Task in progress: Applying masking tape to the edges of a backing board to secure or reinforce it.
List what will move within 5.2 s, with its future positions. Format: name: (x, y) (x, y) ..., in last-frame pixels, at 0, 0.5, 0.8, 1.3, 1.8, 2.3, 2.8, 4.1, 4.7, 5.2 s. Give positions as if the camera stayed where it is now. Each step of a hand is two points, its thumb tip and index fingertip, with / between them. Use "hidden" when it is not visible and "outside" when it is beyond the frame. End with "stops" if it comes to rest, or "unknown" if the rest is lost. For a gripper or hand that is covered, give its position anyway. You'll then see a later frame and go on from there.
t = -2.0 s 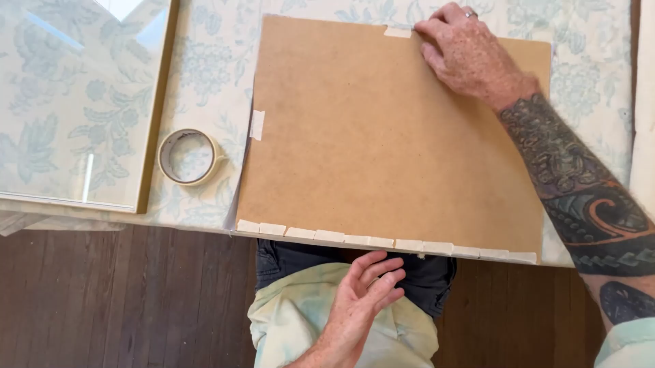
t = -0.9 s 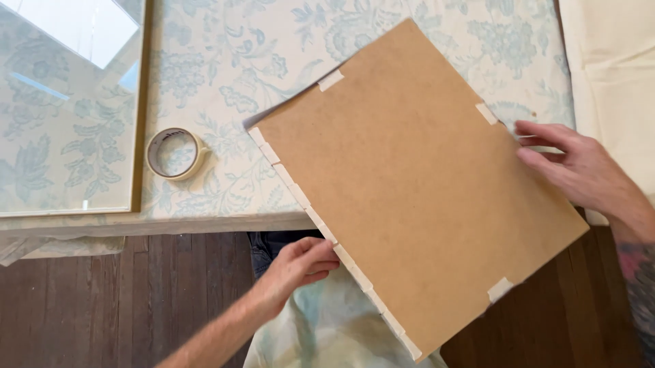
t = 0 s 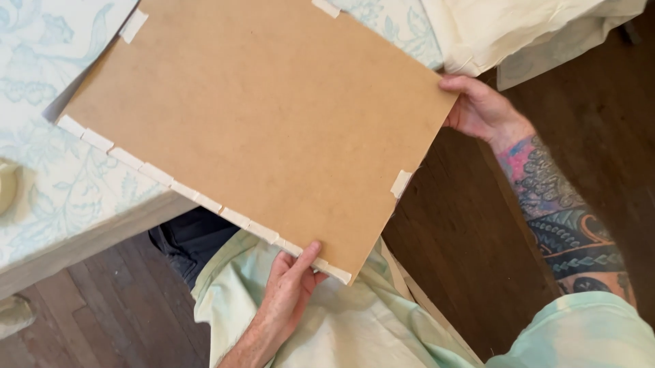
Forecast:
brown backing board with taped edges: (261, 102) (265, 110) (264, 114) (260, 83) (260, 93) (258, 98) (259, 98) (211, 92) (217, 76) (259, 73)
left hand: (319, 243)/(333, 234) (339, 262)/(316, 294) (323, 271)/(331, 276) (185, 248)/(203, 241) (209, 268)/(206, 242) (212, 259)/(209, 246) (211, 260)/(208, 252) (142, 268)/(140, 265) (143, 266)/(140, 264) (85, 207)/(84, 200)
right hand: (440, 84)/(431, 75) (450, 92)/(448, 91) (455, 100)/(446, 97) (404, 160)/(407, 154) (261, 258)/(252, 238) (240, 246)/(239, 244) (241, 244)/(240, 239) (369, 161)/(334, 161) (359, 189)/(355, 178) (352, 233)/(356, 218)

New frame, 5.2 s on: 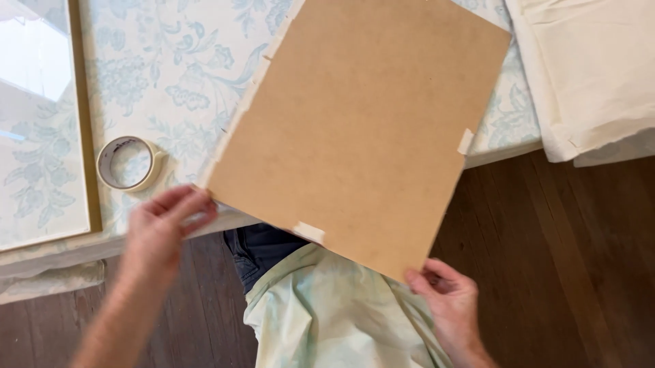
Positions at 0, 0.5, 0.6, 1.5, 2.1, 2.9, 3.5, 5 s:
brown backing board with taped edges: (363, 114) (333, 84) (334, 83) (295, 50) (299, 56) stops
left hand: (205, 198)/(202, 191) (164, 112)/(160, 109) (161, 104)/(158, 99) unknown
right hand: (411, 276)/(417, 262) (327, 245)/(330, 244) (314, 241)/(318, 243) (252, 210)/(240, 194) (340, 107)/(336, 80) (138, 19)/(147, 20) (118, 17)/(138, 15) outside

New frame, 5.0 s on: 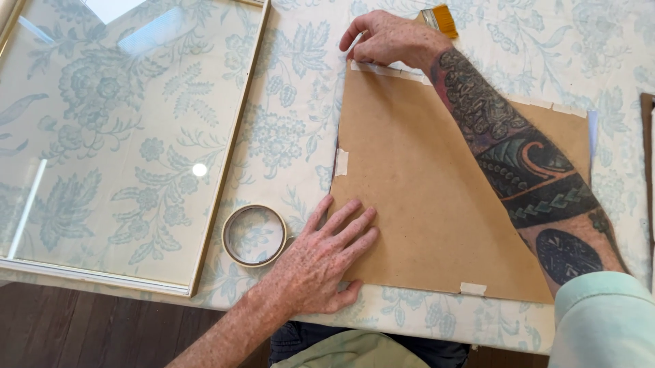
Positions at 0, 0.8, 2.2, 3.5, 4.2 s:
brown backing board with taped edges: (463, 192) (463, 192) (469, 187) (424, 188) (464, 187)
left hand: (355, 288)/(375, 231) (357, 288)/(377, 232) (349, 67)/(347, 64) (326, 75)/(326, 67) (320, 63)/(318, 53)
right hand: (358, 56)/(343, 51) (350, 68)/(341, 50) (351, 42)/(360, 61) (625, 255)/(626, 233) (592, 298)/(607, 267)

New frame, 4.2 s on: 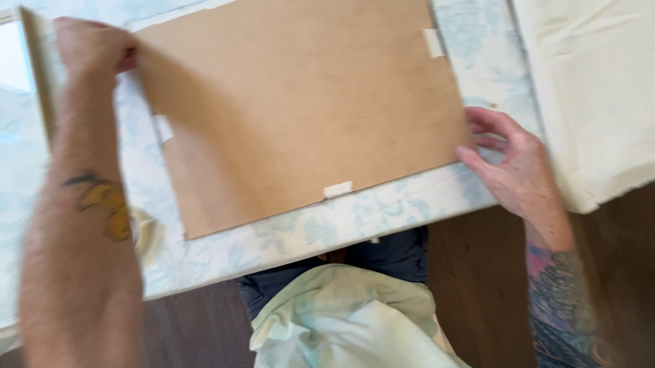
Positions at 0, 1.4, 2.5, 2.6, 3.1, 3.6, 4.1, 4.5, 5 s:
brown backing board with taped edges: (302, 100) (289, 72) stops
left hand: (135, 45)/(120, 37) (378, 172)/(391, 142) (379, 179)/(389, 138) (381, 176)/(389, 139) (374, 166)/(391, 157) (369, 169)/(387, 157) (368, 176)/(383, 155) (308, 193)/(307, 160) (320, 197)/(323, 151)
right hand: (461, 150)/(468, 111) (475, 162)/(464, 128) (482, 164)/(479, 146) (481, 163)/(476, 149) (471, 165)/(463, 155) (474, 162)/(464, 153) (466, 164)/(458, 150) (480, 159)/(483, 131) (470, 162)/(464, 132)

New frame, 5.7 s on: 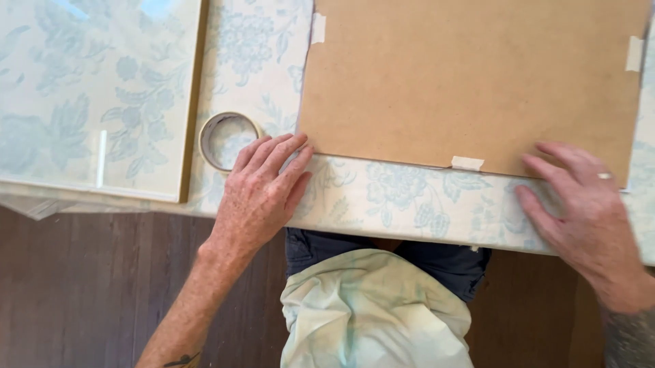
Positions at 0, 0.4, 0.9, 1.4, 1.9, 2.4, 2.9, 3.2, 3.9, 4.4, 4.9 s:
roll of masking tape: (230, 141) (230, 141) (230, 141) (236, 141) (240, 143) (306, 206) (355, 209) (364, 213) (372, 213) (380, 212) (386, 215)
left hand: (306, 168)/(311, 146) (337, 182)/(327, 132) (303, 166)/(295, 128) (265, 163)/(259, 146) (252, 175)/(251, 150) (317, 238)/(328, 213) (377, 240)/(390, 211) (391, 231)/(402, 214) (398, 227)/(405, 204) (414, 219)/(411, 216) (413, 219)/(411, 223)
right hand: (519, 190)/(527, 155) (441, 180)/(435, 141) (444, 179)/(443, 134) (445, 165)/(439, 136) (332, 182)/(327, 149) (339, 221)/(337, 200) (411, 217)/(436, 229) (432, 225)/(440, 215) (419, 220)/(423, 198) (421, 217)/(424, 205) (421, 222)/(425, 212)

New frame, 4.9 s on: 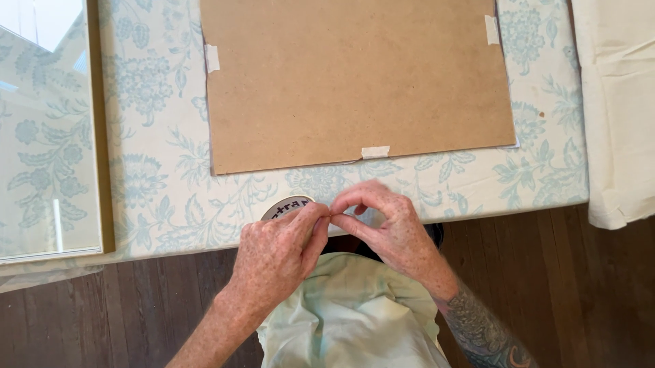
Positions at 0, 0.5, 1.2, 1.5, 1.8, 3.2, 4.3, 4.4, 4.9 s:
roll of masking tape: (293, 220) (293, 236) (202, 205) (200, 201) (204, 202) (208, 194) stops
short torn piece of masking tape: hidden (324, 220) (324, 251) (392, 230) (418, 218) (400, 192) (396, 166) (397, 166) (391, 166)
left hand: (322, 218)/(322, 222) (318, 224)/(312, 225) (230, 205)/(226, 195) (232, 210)/(218, 176) (234, 209)/(213, 175) (394, 207)/(389, 195) (371, 146)/(386, 138) (373, 144)/(382, 147) (366, 168)/(387, 137)
right hand: (331, 219)/(331, 209) (323, 226)/(324, 216) (330, 262)/(328, 242) (389, 232)/(401, 192) (417, 217)/(417, 208) (414, 202)/(404, 192) (409, 176)/(401, 166) (409, 175)/(400, 165) (403, 181)/(395, 174)

